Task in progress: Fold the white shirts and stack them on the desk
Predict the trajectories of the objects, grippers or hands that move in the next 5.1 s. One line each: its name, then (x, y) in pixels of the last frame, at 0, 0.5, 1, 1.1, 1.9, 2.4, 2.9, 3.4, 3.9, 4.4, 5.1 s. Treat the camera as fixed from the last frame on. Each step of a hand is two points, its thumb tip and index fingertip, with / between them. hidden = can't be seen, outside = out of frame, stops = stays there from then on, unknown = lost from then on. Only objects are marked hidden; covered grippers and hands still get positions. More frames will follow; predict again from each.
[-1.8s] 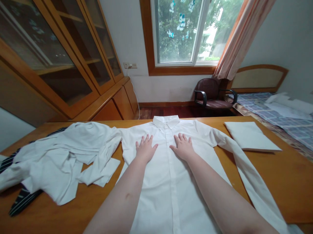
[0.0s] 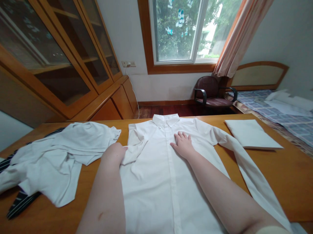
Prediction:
left hand: (127, 147)/(123, 150) (152, 145)/(155, 139) unknown
right hand: (172, 143)/(175, 135) (168, 149)/(165, 138) (164, 155)/(163, 157) (165, 155)/(165, 156) (175, 143)/(173, 135) (179, 134)/(181, 131) (182, 141)/(176, 137) (197, 127)/(192, 118) (185, 129)/(182, 124) (193, 127)/(187, 123) (182, 135)/(178, 132)

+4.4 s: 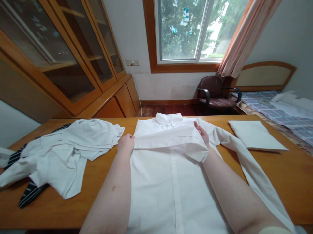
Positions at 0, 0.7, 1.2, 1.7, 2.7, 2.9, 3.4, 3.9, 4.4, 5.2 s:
white button-up collared shirt: (174, 168) (174, 166) (175, 165) stops
left hand: (133, 137)/(133, 139) (146, 128)/(146, 124) (144, 125)/(144, 123) (133, 121)/(134, 120) (136, 122)/(136, 122) (134, 122)/(134, 122) (134, 121)/(133, 123) (133, 126)/(130, 129) (133, 135)/(133, 135) (130, 142)/(129, 144)
right hand: (196, 126)/(191, 122) (185, 134)/(181, 131) (185, 130)/(181, 130) (188, 130)/(184, 128) (209, 137)/(209, 134) (209, 128)/(210, 125) (208, 126)/(209, 127) (206, 128)/(208, 131) (206, 126)/(207, 131) (204, 127)/(206, 133)

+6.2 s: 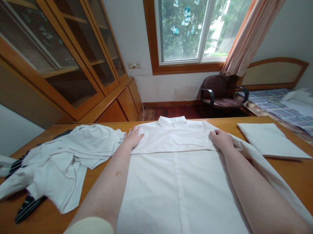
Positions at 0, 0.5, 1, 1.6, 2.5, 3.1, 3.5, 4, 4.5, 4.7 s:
left hand: (142, 133)/(138, 127) (134, 127)/(137, 127) (134, 125)/(134, 126) (134, 128)/(135, 126) (132, 156)/(132, 144) (128, 151)/(131, 148) (130, 154)/(134, 151) (127, 155)/(129, 157) (139, 161)/(139, 152) (139, 161)/(139, 152)
right hand: (212, 132)/(213, 138) (212, 132)/(213, 137) (212, 130)/(214, 136) (213, 129)/(216, 132) (211, 132)/(214, 137) (211, 132)/(214, 137) (212, 133)/(214, 137) (211, 134)/(213, 136) (189, 130)/(189, 130) (154, 126)/(153, 127)

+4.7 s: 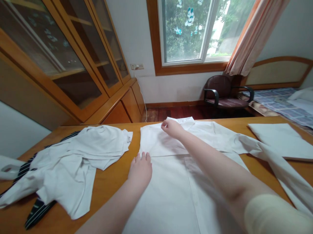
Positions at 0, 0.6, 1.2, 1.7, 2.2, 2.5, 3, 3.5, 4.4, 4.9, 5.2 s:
left hand: (149, 163)/(148, 153) (151, 170)/(149, 158) (153, 168)/(149, 161) (153, 168)/(149, 162) (153, 166)/(149, 160) (153, 166)/(149, 161) (152, 166)/(149, 161) (151, 165)/(148, 157) (153, 168)/(145, 155) (135, 149)/(136, 155) (140, 159)/(139, 155)
right hand: (163, 127)/(162, 128) (140, 128)/(146, 128) (142, 129)/(142, 126) (144, 129)/(140, 127) (145, 128)/(141, 127) (147, 127)/(143, 125) (145, 124)/(144, 124) (142, 129)/(141, 132) (141, 142)/(138, 134) (140, 140)/(137, 134) (140, 139)/(138, 134)

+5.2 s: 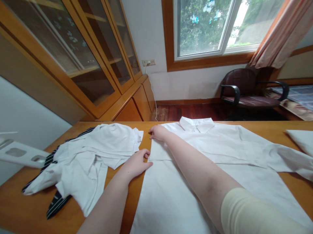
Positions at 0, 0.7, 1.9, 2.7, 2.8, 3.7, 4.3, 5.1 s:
left hand: (151, 161)/(150, 156) (148, 157)/(148, 154) (144, 163)/(149, 160) (147, 163)/(151, 161) (147, 163)/(150, 160) (149, 162)/(150, 161) stops
right hand: (151, 139)/(148, 133) (152, 142)/(150, 137) (151, 137)/(150, 128) (156, 127)/(154, 124) (156, 125)/(154, 124) (155, 121)/(154, 118) (156, 129)/(155, 126) (153, 127)/(156, 128)

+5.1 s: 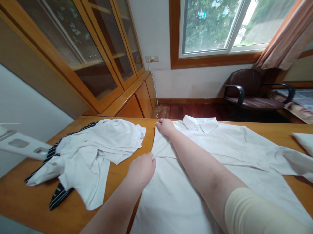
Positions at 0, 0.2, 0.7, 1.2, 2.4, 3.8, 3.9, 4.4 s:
left hand: (153, 159)/(151, 159) (153, 159)/(151, 158) (154, 158)/(151, 158) (165, 173)/(166, 153) (163, 157)/(164, 145) (165, 160)/(162, 147) (165, 161)/(162, 147) (159, 141)/(157, 133)
right hand: (155, 124)/(158, 126) (158, 123)/(158, 125) (160, 126)/(155, 127) (159, 125)/(157, 125) (163, 126)/(155, 125) (174, 144)/(172, 134) (187, 155)/(185, 141) (232, 159)/(225, 151)

